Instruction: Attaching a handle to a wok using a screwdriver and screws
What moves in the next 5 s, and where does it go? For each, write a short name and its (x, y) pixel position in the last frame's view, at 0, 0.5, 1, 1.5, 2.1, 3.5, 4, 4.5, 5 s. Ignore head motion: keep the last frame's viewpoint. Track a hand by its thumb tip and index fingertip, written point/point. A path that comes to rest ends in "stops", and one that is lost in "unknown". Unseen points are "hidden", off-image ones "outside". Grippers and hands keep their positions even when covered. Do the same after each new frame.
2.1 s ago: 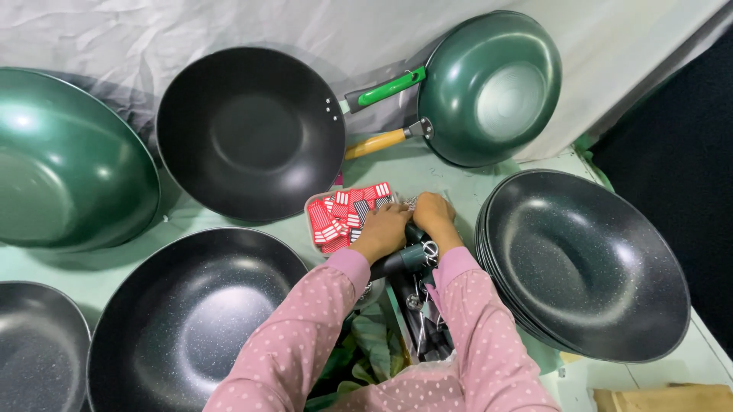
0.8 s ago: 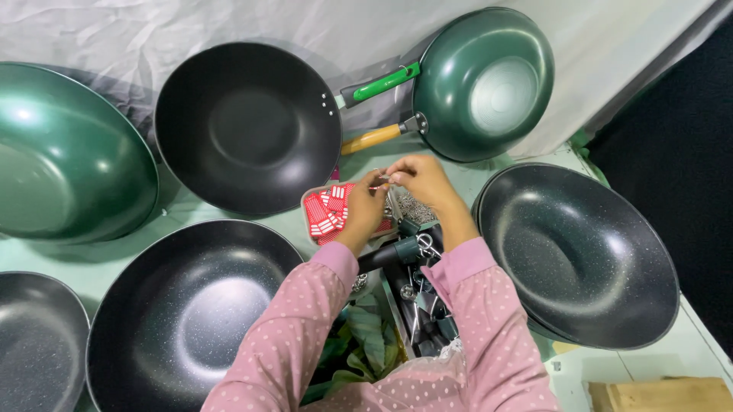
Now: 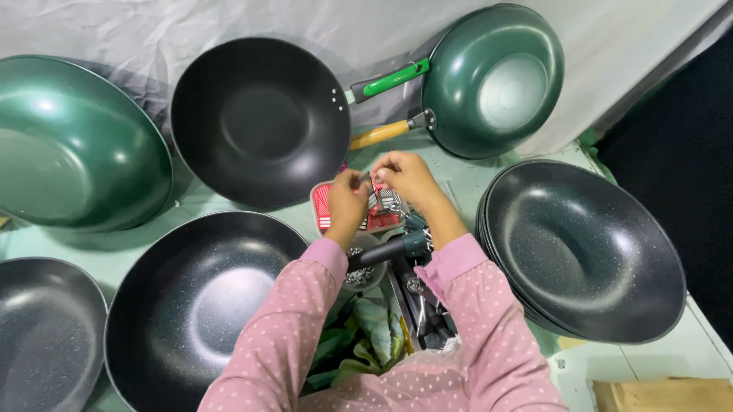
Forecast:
black-and-white striped tag: (362, 180) (335, 214) (323, 258) (297, 272) (297, 283) (311, 294) (301, 291) (309, 303) (322, 314)
small silver ball chain: (376, 192) (356, 199) (337, 240) (329, 255) (312, 277) hidden (333, 300) (338, 294) (333, 292)
left hand: (368, 185)/(362, 179) (333, 204)/(335, 190) (325, 246)/(328, 232) (315, 265)/(315, 253) (313, 274)/(317, 270) (329, 311)/(332, 292) (318, 302)/(320, 298) (331, 306)/(331, 299) (328, 299)/(334, 299)
right hand: (381, 172)/(374, 169) (362, 186)/(358, 180) (343, 221)/(337, 215) (351, 244)/(342, 238) (302, 300)/(304, 300) (332, 322)/(324, 314) (351, 304)/(346, 302) (350, 290)/(345, 287) (356, 281)/(354, 278)

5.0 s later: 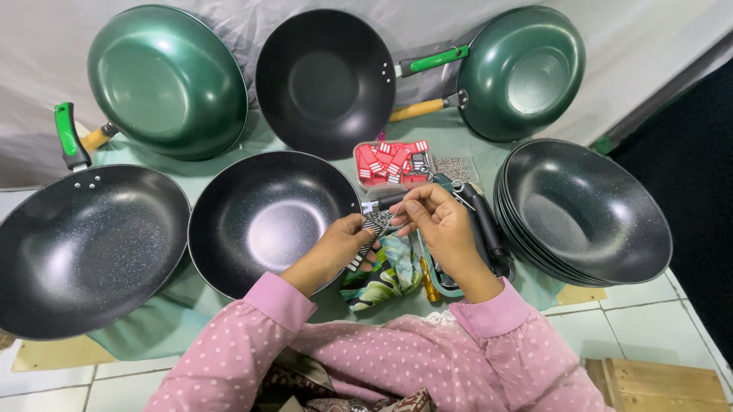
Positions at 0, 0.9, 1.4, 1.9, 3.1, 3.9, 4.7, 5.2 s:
small silver ball chain: (381, 217) (380, 219) (380, 219) (380, 219) (380, 219) (379, 225) (382, 220) (396, 211)
left hand: (372, 230)/(376, 232) (380, 237)/(381, 238) (380, 237)/(381, 240) (381, 238)/(382, 240) (381, 237)/(382, 236) (379, 237)/(383, 227) (376, 224)/(379, 219) (393, 211)/(390, 205)
right hand: (408, 198)/(406, 198) (403, 201)/(401, 200) (403, 202)/(399, 201) (402, 203)/(399, 202) (400, 204)/(397, 203) (390, 213)/(386, 213) (390, 215)/(388, 213) (404, 203)/(405, 195)

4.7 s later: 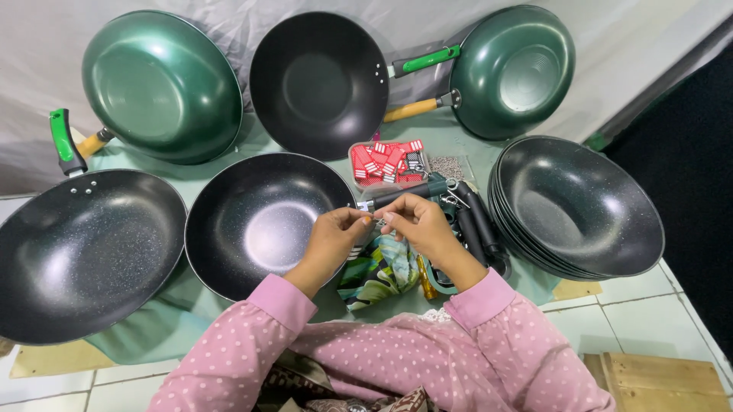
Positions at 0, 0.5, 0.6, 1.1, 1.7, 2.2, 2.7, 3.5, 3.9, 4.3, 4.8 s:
small silver ball chain: (376, 220) (389, 210) (391, 208) (426, 198) (456, 208) (460, 202) stops
left hand: (370, 224)/(373, 219) (386, 210)/(383, 204) (386, 207)/(382, 201) (418, 197)/(417, 193) (453, 206)/(452, 202) (457, 199)/(458, 196) (458, 203)/(458, 199) (454, 198)/(456, 195) (457, 199)/(461, 195) (458, 199)/(461, 191) (459, 200)/(464, 187)
right hand: (383, 215)/(381, 212) (397, 203)/(398, 194) (396, 202)/(397, 194) (434, 191)/(435, 183) (458, 212)/(460, 207) (460, 207)/(461, 200) (460, 206)/(466, 193) (458, 203)/(457, 198) stops

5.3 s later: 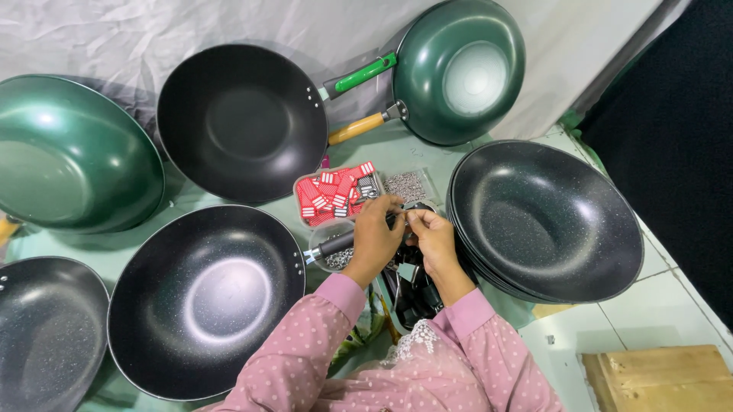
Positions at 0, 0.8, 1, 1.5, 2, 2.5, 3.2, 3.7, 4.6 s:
left hand: (400, 219)/(404, 203) (400, 220)/(401, 204) (399, 219)/(400, 207) (400, 217)/(402, 211) (405, 214)/(400, 218) (399, 213)/(402, 211) (401, 218)/(402, 216) stops

